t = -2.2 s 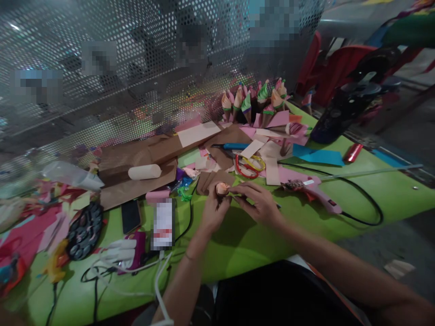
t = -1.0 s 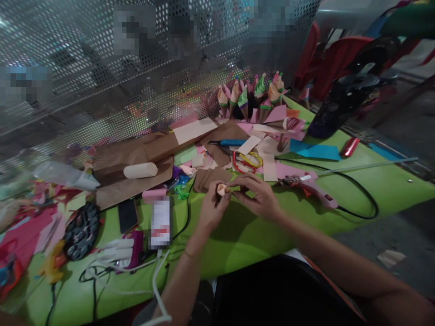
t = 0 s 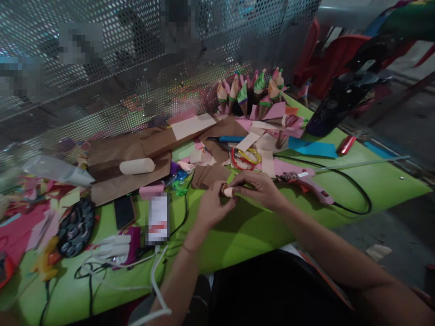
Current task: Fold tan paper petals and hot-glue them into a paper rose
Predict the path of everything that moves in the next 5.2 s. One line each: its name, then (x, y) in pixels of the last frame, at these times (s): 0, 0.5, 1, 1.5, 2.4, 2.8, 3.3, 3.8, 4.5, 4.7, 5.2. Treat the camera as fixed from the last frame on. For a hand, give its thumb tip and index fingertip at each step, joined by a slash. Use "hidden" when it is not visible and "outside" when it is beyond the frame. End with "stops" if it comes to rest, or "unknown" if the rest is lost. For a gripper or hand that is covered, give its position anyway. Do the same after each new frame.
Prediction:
tan paper rose: (227, 191) (227, 190) (220, 184) (222, 184) (226, 188) (229, 191) (230, 190) (229, 189) (226, 185) (222, 183) (223, 183)
left hand: (236, 196)/(229, 190) (233, 196)/(230, 187) (226, 189)/(223, 181) (229, 188)/(226, 183) (232, 192)/(231, 185) (235, 196)/(233, 188) (236, 194)/(232, 186) (235, 193)/(233, 186) (228, 190)/(229, 180) (222, 187)/(225, 179) (221, 187)/(226, 180)
right hand: (232, 190)/(229, 189) (231, 188)/(229, 187) (233, 190)/(232, 188) (232, 190)/(226, 190) (235, 190)/(226, 183) (234, 190)/(228, 192) (236, 189)/(231, 191) (236, 188)/(232, 191) (232, 185)/(227, 179) (235, 184)/(231, 181) (231, 188)/(228, 191)

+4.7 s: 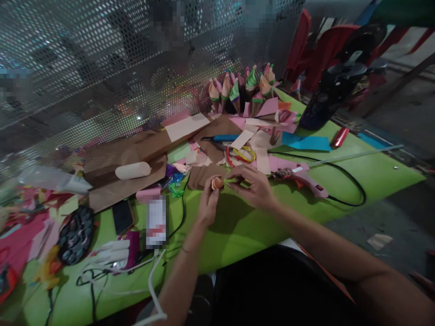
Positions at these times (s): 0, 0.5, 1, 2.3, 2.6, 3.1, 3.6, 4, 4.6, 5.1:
left hand: (218, 187)/(221, 178) (216, 188)/(221, 180) (217, 185)/(221, 183) (220, 189)/(224, 183) (221, 188)/(228, 183) unknown
right hand: (229, 183)/(225, 181) (226, 188)/(223, 191) (225, 190)/(219, 192) (226, 186)/(221, 184) (226, 184)/(224, 184) (226, 190)/(220, 191) (225, 189)/(221, 189) (226, 189)/(221, 188) (226, 190)/(220, 188) (228, 186)/(226, 188)

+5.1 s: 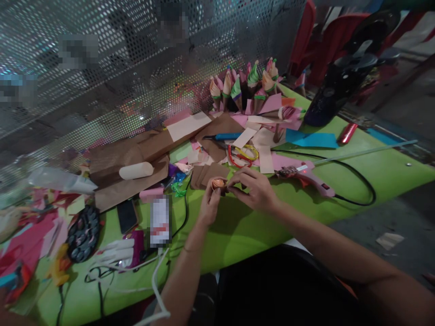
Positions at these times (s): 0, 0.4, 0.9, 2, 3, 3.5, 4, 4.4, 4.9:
pink hot glue gun: (304, 174) (304, 174) (304, 174) (302, 174) (259, 186) (254, 186) (255, 186) (256, 186) (274, 180)
right hand: (230, 186)/(228, 188) (229, 191)/(221, 192) (231, 191)/(222, 191) (310, 186)/(310, 179) (252, 197)/(243, 190) (250, 194)/(250, 195) (250, 193)/(250, 194) (251, 195)/(247, 194) (270, 186)/(278, 192)

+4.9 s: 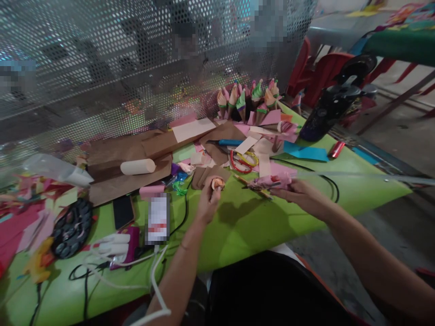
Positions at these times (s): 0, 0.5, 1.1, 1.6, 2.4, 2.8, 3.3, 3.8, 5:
pink hot glue gun: (273, 184) (285, 188) stops
right hand: (269, 189)/(276, 197) (288, 184)/(291, 186) (229, 188)/(226, 188) (228, 189)/(226, 189) (229, 189)/(226, 192) (228, 190)/(226, 193) (229, 191)/(228, 193) (228, 190)/(226, 191) (228, 188)/(225, 190)

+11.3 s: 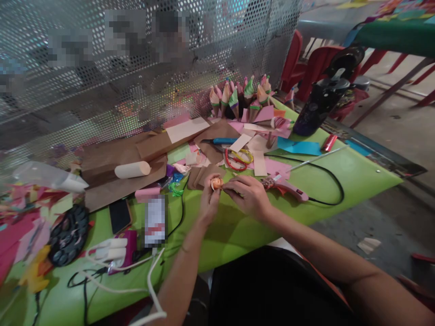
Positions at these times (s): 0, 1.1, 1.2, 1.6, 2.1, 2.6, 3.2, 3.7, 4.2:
pink hot glue gun: (280, 183) (280, 183) (280, 183) (280, 183) (280, 183) (280, 183) (283, 180) (261, 185) (261, 182)
right hand: (225, 189)/(221, 190) (228, 186)/(224, 187) (229, 186)/(224, 187) (227, 189)/(221, 189) (227, 190)/(218, 189) (279, 184)/(276, 181) (291, 194)/(289, 186) (264, 195)/(261, 188) (256, 193)/(251, 189)

